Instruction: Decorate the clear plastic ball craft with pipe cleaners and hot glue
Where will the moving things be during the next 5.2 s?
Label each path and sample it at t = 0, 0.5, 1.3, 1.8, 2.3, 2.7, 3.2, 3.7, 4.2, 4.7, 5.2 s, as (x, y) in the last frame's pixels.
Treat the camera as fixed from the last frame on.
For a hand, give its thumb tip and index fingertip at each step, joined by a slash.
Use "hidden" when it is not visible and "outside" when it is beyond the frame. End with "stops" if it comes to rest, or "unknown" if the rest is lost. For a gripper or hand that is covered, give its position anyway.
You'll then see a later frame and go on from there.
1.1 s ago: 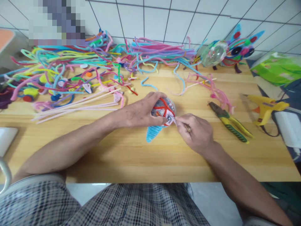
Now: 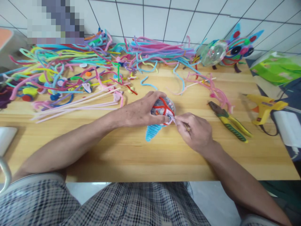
small metal scissors: (187, 126) (187, 126) (185, 113) (187, 119) stops
left hand: (169, 120)/(166, 99) (168, 120)/(166, 99) (168, 118)/(165, 100) (167, 116)/(162, 99) (171, 113)/(165, 94) (171, 113)/(164, 95) (171, 113)/(163, 95) (169, 108)/(161, 97) (166, 113)/(166, 98) (167, 110)/(164, 97) (169, 111)/(162, 99)
right hand: (178, 120)/(172, 121) (177, 120)/(172, 121) (183, 110)/(181, 112) (185, 115)/(183, 104) (179, 117)/(176, 110) (177, 117)/(173, 112) (175, 119)/(169, 113) (172, 120)/(166, 116) (172, 121)/(164, 117) (177, 118)/(167, 113) (179, 117)/(169, 113)

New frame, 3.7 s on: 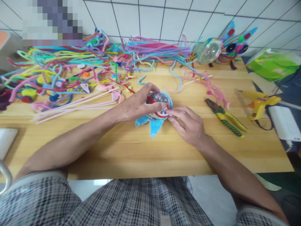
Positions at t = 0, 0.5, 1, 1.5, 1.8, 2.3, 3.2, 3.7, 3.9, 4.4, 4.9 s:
clear plastic ball craft with blue ears: (159, 106) (157, 107) (159, 106) (160, 107) (160, 108) (159, 109) (160, 111) (163, 111) (163, 112) stops
left hand: (166, 105)/(159, 95) (163, 110)/(164, 96) (165, 107)/(161, 95) (167, 108)/(160, 97) (167, 111)/(157, 98) (163, 111)/(164, 99) (163, 114)/(162, 95) (169, 114)/(165, 99) (166, 114)/(166, 97) (168, 116)/(165, 102) (165, 117)/(161, 103)
right hand: (170, 117)/(163, 113) (170, 118)/(162, 115) (174, 115)/(164, 111) (177, 115)/(166, 110) (176, 115)/(165, 113) (173, 116)/(166, 115) (173, 115)/(166, 115) (176, 113)/(169, 113) (175, 114)/(170, 113) (173, 116)/(172, 117) (173, 115)/(170, 117)

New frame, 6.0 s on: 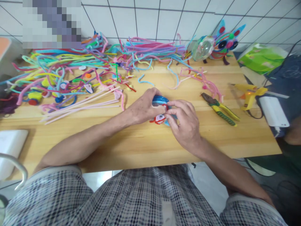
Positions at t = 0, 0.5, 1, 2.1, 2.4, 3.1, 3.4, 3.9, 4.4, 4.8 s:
left hand: (164, 109)/(161, 99) (163, 108)/(164, 101) (164, 107)/(163, 101) (167, 109)/(165, 96) (168, 109)/(165, 96) (166, 110)/(166, 97) (167, 109)/(166, 96) (167, 107)/(164, 96) (166, 105)/(162, 98) (166, 103)/(161, 96)
right hand: (166, 113)/(164, 114) (168, 115)/(164, 114) (168, 117)/(162, 115) (169, 113)/(169, 109) (169, 113)/(170, 108) (172, 112)/(168, 110) (172, 113)/(169, 110) (172, 114)/(169, 113) (171, 117)/(166, 113) (169, 117)/(166, 110)

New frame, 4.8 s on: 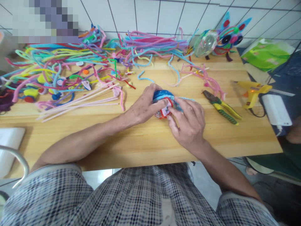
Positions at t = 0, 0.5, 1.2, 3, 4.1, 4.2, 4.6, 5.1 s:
yellow hot glue gun: (253, 90) (253, 90) (253, 90) (227, 96) (209, 105) stops
left hand: (167, 101)/(162, 94) (167, 100)/(161, 94) (169, 104)/(165, 92) (171, 107)/(170, 90) (170, 110)/(170, 90) stops
right hand: (170, 115)/(166, 108) (169, 115)/(165, 108) (180, 113)/(177, 106) (212, 107)/(210, 102) (205, 108)/(202, 110) (205, 108)/(203, 111) (205, 108)/(203, 111) (204, 108)/(197, 110)

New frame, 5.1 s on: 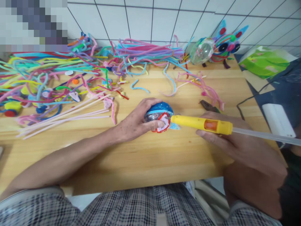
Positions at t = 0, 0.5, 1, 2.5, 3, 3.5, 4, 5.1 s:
clear plastic ball craft with blue ears: (159, 117) (159, 117) (159, 116) (159, 117) (158, 116) (158, 116) (157, 117) (152, 107)
yellow hot glue gun: (206, 124) (205, 124) (205, 125) (205, 124) (205, 124) (207, 123) (220, 111) (246, 88)
left hand: (164, 126)/(164, 103) (164, 126)/(164, 103) (164, 126)/(164, 103) (164, 125)/(164, 103) (163, 125)/(164, 103) (164, 123)/(162, 103) (165, 123)/(160, 105) (157, 112)/(154, 95)
right hand: (200, 128)/(193, 129) (202, 131)/(198, 127) (200, 131)/(198, 129) (200, 132)/(199, 127) (199, 133)/(200, 128) (201, 129)/(199, 127) (205, 123)/(202, 125) (239, 99)/(245, 105)

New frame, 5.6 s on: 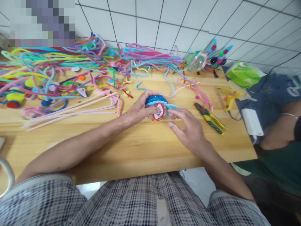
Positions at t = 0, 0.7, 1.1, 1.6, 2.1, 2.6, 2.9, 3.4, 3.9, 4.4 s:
small metal scissors: (172, 116) (172, 116) (172, 116) (172, 116) (172, 116) (172, 116) (176, 113) (186, 99) (165, 110) (165, 114)
right hand: (170, 121)/(165, 113) (163, 124)/(158, 113) (162, 124)/(158, 112) (196, 119)/(194, 113) (190, 121)/(190, 117) (172, 112)/(172, 112) (176, 112)/(178, 108) (188, 105)/(196, 105) (169, 114)/(165, 112) (167, 114)/(161, 114)

